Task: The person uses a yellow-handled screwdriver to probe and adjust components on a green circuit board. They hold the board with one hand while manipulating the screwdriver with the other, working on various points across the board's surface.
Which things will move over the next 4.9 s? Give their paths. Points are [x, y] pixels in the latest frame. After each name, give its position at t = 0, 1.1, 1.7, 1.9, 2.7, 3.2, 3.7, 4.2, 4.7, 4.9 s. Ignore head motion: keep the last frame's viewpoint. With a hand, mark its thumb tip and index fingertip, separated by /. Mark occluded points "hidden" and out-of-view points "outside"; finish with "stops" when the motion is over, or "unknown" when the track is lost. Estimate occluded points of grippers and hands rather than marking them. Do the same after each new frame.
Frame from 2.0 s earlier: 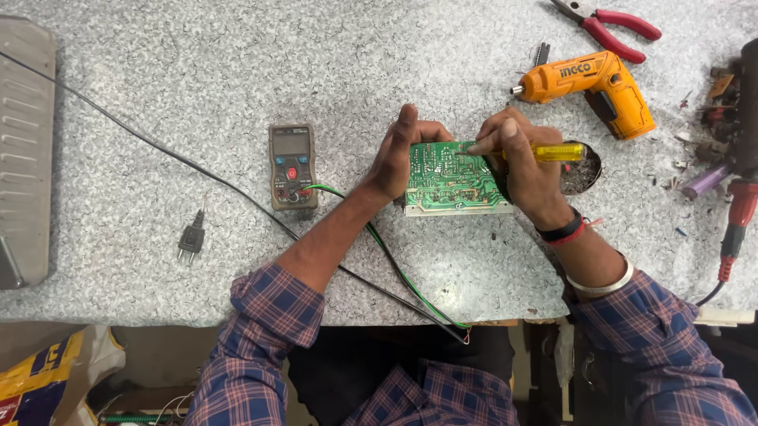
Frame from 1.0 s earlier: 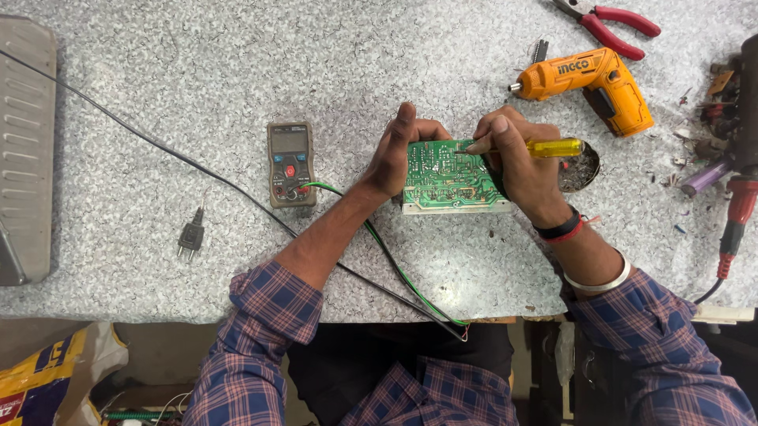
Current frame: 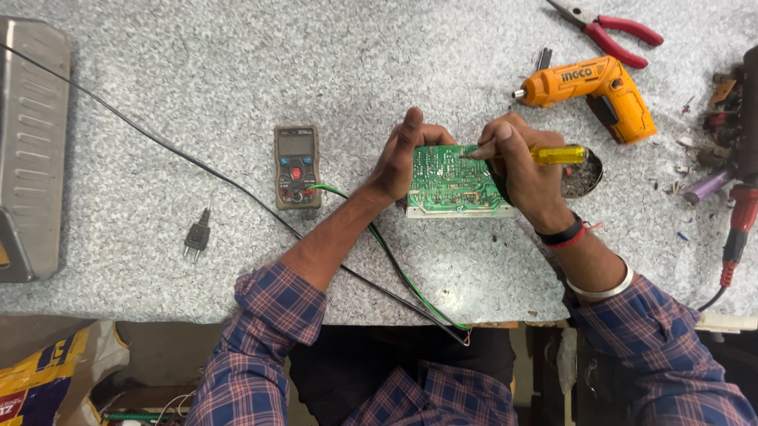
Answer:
yellow-handled screwdriver: [542, 155] [576, 186] [596, 200] [594, 207] [607, 222] [611, 216] [614, 199] [604, 200] [606, 193] [608, 195]
green circuit board: [457, 181] [485, 214] [500, 230] [501, 237] [507, 252] [509, 242] [512, 228] stops
left hand: [409, 114]/[451, 162] [432, 137]/[473, 188] [450, 152]/[490, 200] [450, 158]/[491, 205] [456, 171]/[494, 218] [459, 165]/[497, 209] [460, 148]/[499, 197] [456, 152]/[494, 199] [457, 144]/[494, 195] [457, 145]/[495, 192]
right hand: [505, 125]/[480, 149] [540, 153]/[509, 181] [558, 169]/[524, 197] [557, 174]/[523, 204] [566, 190]/[532, 219] [573, 182]/[536, 212] [574, 164]/[538, 196] [564, 169]/[532, 197] [565, 162]/[534, 191] [565, 162]/[536, 193]

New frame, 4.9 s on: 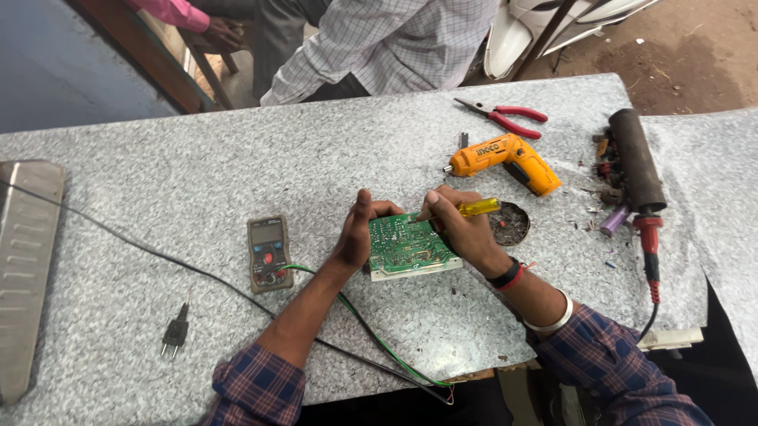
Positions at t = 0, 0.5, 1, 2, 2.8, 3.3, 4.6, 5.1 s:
yellow-handled screwdriver: [465, 211] [477, 213] [486, 208] [485, 208] [471, 219] [472, 225] [469, 236] [474, 247]
green circuit board: [412, 245] [422, 248] [429, 244] [430, 243] [416, 254] [417, 259] [415, 269] [417, 279]
left hand: [360, 192]/[403, 224] [370, 195]/[415, 225] [374, 192]/[419, 222] [376, 191]/[421, 222] [363, 200]/[409, 230] [363, 205]/[409, 235] [361, 216]/[408, 243] [363, 226]/[409, 253]
right hand: [431, 193]/[424, 218] [444, 197]/[432, 220] [451, 190]/[440, 215] [452, 190]/[441, 216] [437, 202]/[426, 226] [438, 206]/[427, 230] [433, 225]/[425, 241] [441, 242]/[426, 242]

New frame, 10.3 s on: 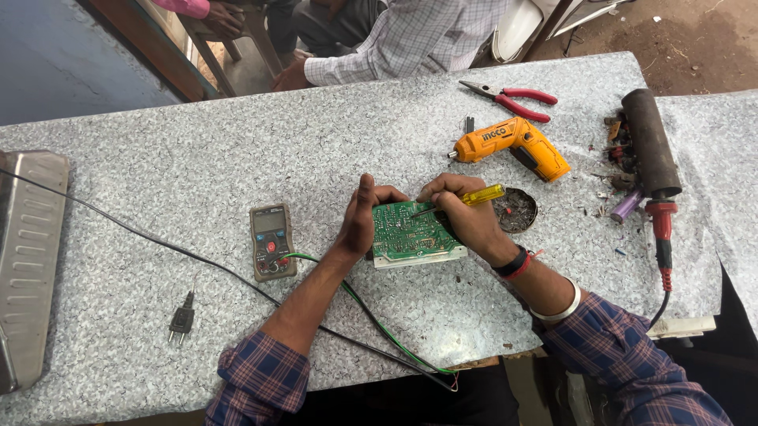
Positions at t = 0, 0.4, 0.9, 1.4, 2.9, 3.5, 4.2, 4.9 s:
yellow-handled screwdriver: [469, 199] [469, 201] [470, 199] [469, 199] [469, 193] [470, 195] [466, 193] [454, 197]

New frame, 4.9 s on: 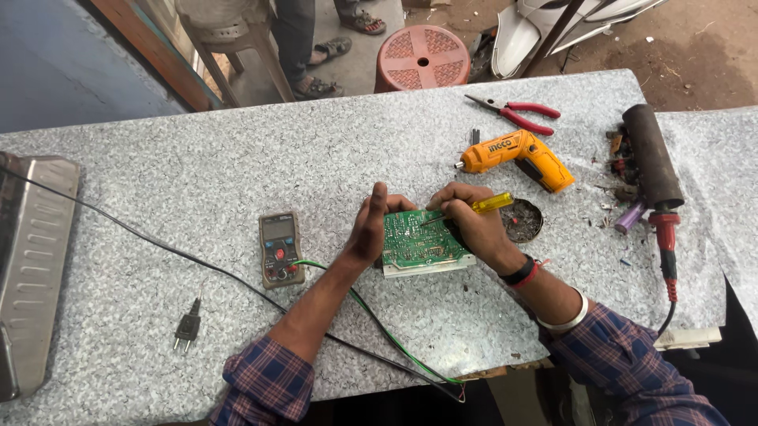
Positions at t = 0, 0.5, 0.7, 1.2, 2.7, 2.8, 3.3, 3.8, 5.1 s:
yellow-handled screwdriver: [477, 207] [475, 213] [471, 211] [469, 215] [369, 215] [385, 189] [403, 169] [407, 168] [400, 187]
green circuit board: [426, 241] [426, 248] [421, 246] [419, 249] [344, 278] [354, 258] [374, 230] [374, 225] [370, 246]
left hand: [377, 186]/[416, 218] [376, 191]/[414, 222] [374, 190]/[411, 222] [370, 195]/[408, 226] [300, 206]/[342, 246] [315, 187]/[354, 228] [329, 169]/[368, 211] [328, 171]/[369, 208] [323, 188]/[363, 227]
right hand: [449, 207]/[433, 209] [446, 212]/[432, 215] [443, 210]/[429, 213] [441, 213]/[424, 217] [344, 234]/[335, 242] [359, 207]/[348, 217] [380, 185]/[370, 191] [387, 177]/[374, 184] [377, 199]/[369, 209]

